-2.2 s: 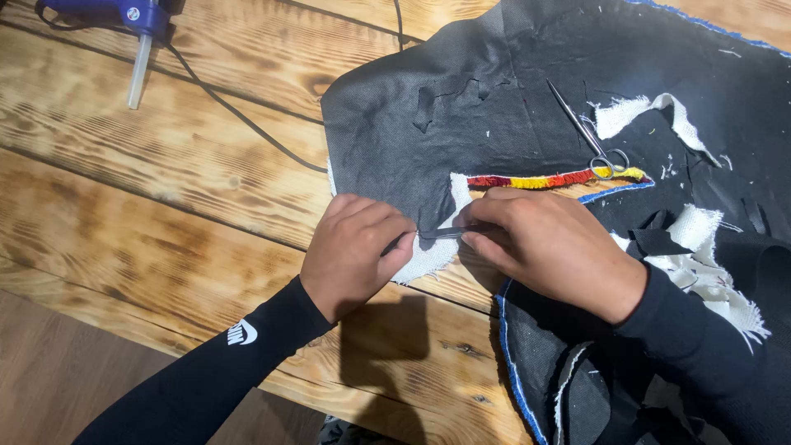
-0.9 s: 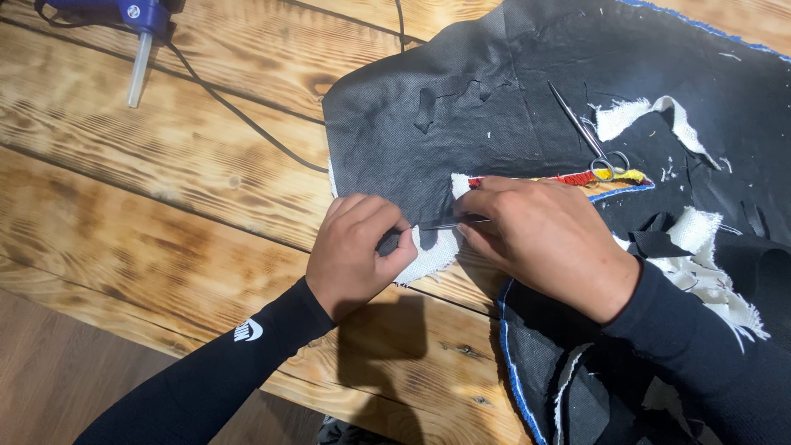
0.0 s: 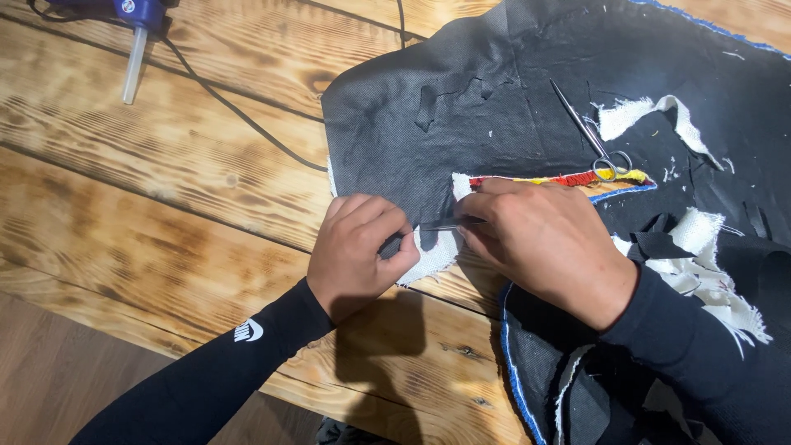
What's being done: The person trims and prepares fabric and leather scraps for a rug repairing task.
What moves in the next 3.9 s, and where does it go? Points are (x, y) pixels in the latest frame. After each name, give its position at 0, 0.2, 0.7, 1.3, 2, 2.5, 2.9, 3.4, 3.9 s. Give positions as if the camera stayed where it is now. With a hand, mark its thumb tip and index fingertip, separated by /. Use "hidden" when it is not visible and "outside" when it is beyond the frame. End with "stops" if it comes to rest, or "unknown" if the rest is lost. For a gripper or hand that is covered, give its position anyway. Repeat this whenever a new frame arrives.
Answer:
slim metal craft knife: (457, 222) (457, 222) (454, 222) (455, 204) (445, 198) (445, 196) stops
rug with black leather backing: (583, 116) (584, 117) (583, 116) (584, 112) (584, 88) (583, 86) (583, 86) (585, 85) (587, 80)
right hand: (465, 237)/(466, 220) (461, 238)/(464, 220) (464, 235)/(466, 222) (466, 214)/(451, 196) (454, 202)/(446, 187) (450, 198)/(443, 183) (446, 198)/(443, 183) (445, 196)/(441, 185) (450, 191)/(444, 174)

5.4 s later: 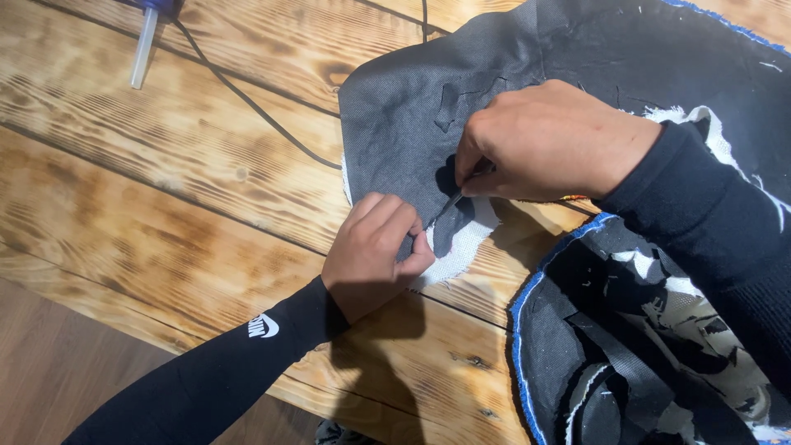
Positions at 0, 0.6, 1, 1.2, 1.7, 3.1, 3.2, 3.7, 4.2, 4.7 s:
slim metal craft knife: (460, 193) (462, 195) (465, 192) (468, 191) (471, 192) (467, 198) (467, 198) (469, 197) (474, 201) (473, 193)
rug with black leather backing: (611, 91) (610, 95) (612, 95) (615, 93) (612, 98) (608, 117) (608, 117) (609, 116) (609, 112) (608, 107)
right hand: (468, 190)/(464, 176) (469, 196)/(466, 178) (474, 195)/(470, 178) (476, 194)/(469, 176) (475, 199)/(471, 179) (468, 209)/(464, 188) (468, 211)/(463, 190) (479, 206)/(458, 196) (482, 211)/(465, 202) (478, 203)/(477, 182)

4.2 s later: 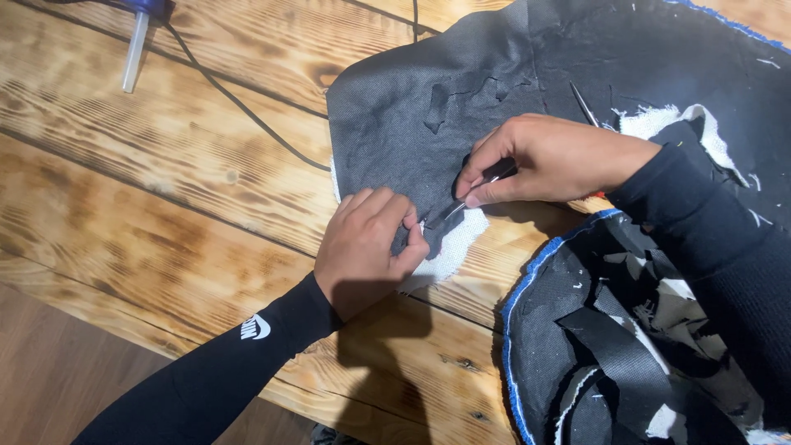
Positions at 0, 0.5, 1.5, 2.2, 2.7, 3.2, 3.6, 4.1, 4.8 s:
slim metal craft knife: (467, 197) (464, 190) (471, 182) (592, 116) (550, 144) stops
small steel scissors: (586, 109) (586, 109) (586, 109) (586, 109) (604, 126) (614, 126) (496, 189) (486, 183) (469, 161)
rug with black leather backing: (599, 105) (599, 100) (598, 98) (559, 127) (599, 94) (606, 85) (604, 84) (598, 62) (592, 38)
left hand: (417, 232)/(404, 227) (417, 232)/(403, 228) (424, 230)/(406, 226) (420, 217)/(406, 220) (422, 218)/(408, 216) (422, 215)/(412, 216) (420, 218)/(416, 222) (419, 215)/(417, 220) (422, 219)/(414, 214)
right hand: (474, 207)/(458, 198) (471, 199)/(470, 178) (487, 184)/(472, 170) (576, 106)/(580, 87) (600, 177)/(617, 148) (618, 161)/(626, 136) (557, 198)/(539, 150) (540, 171)/(513, 139) (524, 131)/(476, 119)

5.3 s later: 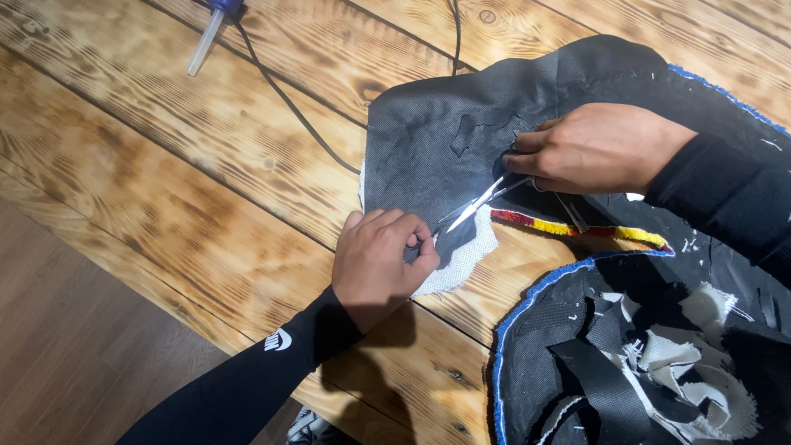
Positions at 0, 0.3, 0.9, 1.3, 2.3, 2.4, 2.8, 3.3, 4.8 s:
right hand: (540, 186)/(504, 155) (540, 187)/(502, 159) (535, 173)/(495, 163) (528, 174)/(498, 167) (536, 184)/(499, 162) (527, 181)/(494, 161) (520, 172)/(480, 168) (520, 184)/(491, 163) (524, 179)/(486, 171)

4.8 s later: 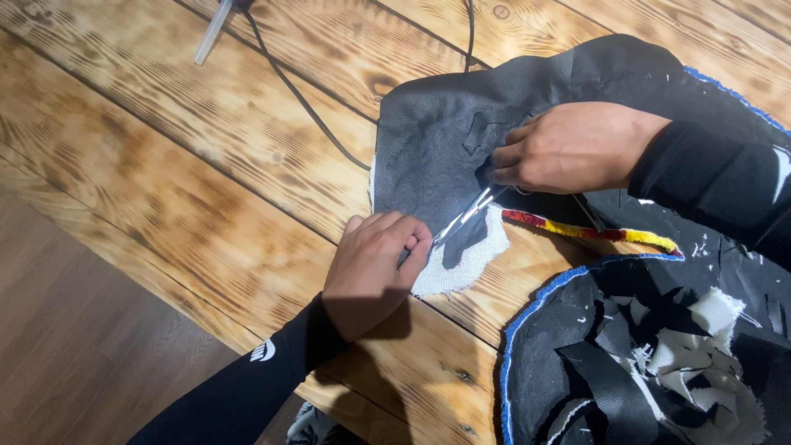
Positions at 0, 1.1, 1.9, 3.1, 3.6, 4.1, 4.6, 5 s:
small steel scissors: (478, 204) (707, 150) (694, 182) (681, 173) (562, 325) (524, 343) (510, 350) (505, 341)
rug with black leather backing: (625, 96) (669, 169) (681, 164) (666, 168) (672, 176) (672, 184) (668, 184) (663, 183)
left hand: (426, 242)/(424, 242) (552, 208)/(564, 188) (493, 281)/(480, 250) (494, 255)/(479, 245) (491, 272)/(488, 229) (479, 284)/(487, 233) (470, 287)/(487, 239) (467, 281)/(494, 255)
right hand: (528, 180)/(489, 171) (739, 205)/(748, 192) (677, 228)/(696, 221) (667, 215)/(682, 208) (546, 363)/(567, 372) (508, 396)/(545, 405) (486, 401)/(518, 412) (483, 389)/(511, 403)

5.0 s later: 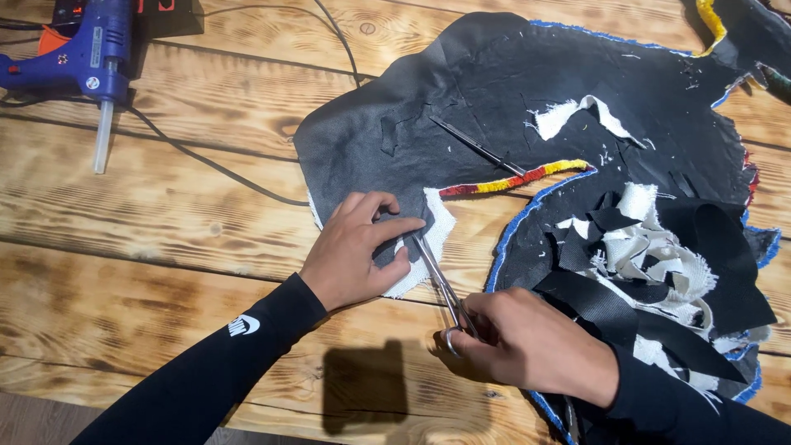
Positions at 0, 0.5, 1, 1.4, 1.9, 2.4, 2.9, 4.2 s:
slim metal craft knife: (478, 147) (478, 147) (478, 147) (478, 147) (478, 147) (469, 141) (501, 124) (473, 235)
small steel scissors: (444, 287) (454, 288) (461, 282) (476, 266) (528, 109) (513, 97) stops
left hand: (404, 254)/(418, 224) (415, 252)/(412, 220) (419, 252)/(413, 220) (419, 248)/(414, 219) (422, 240)/(417, 210) (429, 247)/(418, 210) (426, 261)/(416, 232) (441, 281)/(423, 232)
right hand: (449, 337)/(477, 339) (464, 322)/(457, 345) (468, 314)/(465, 345) (495, 302)/(500, 336) (535, 149)/(559, 146) (479, 156)/(484, 149) (500, 143)/(513, 133) (460, 246)/(451, 217)

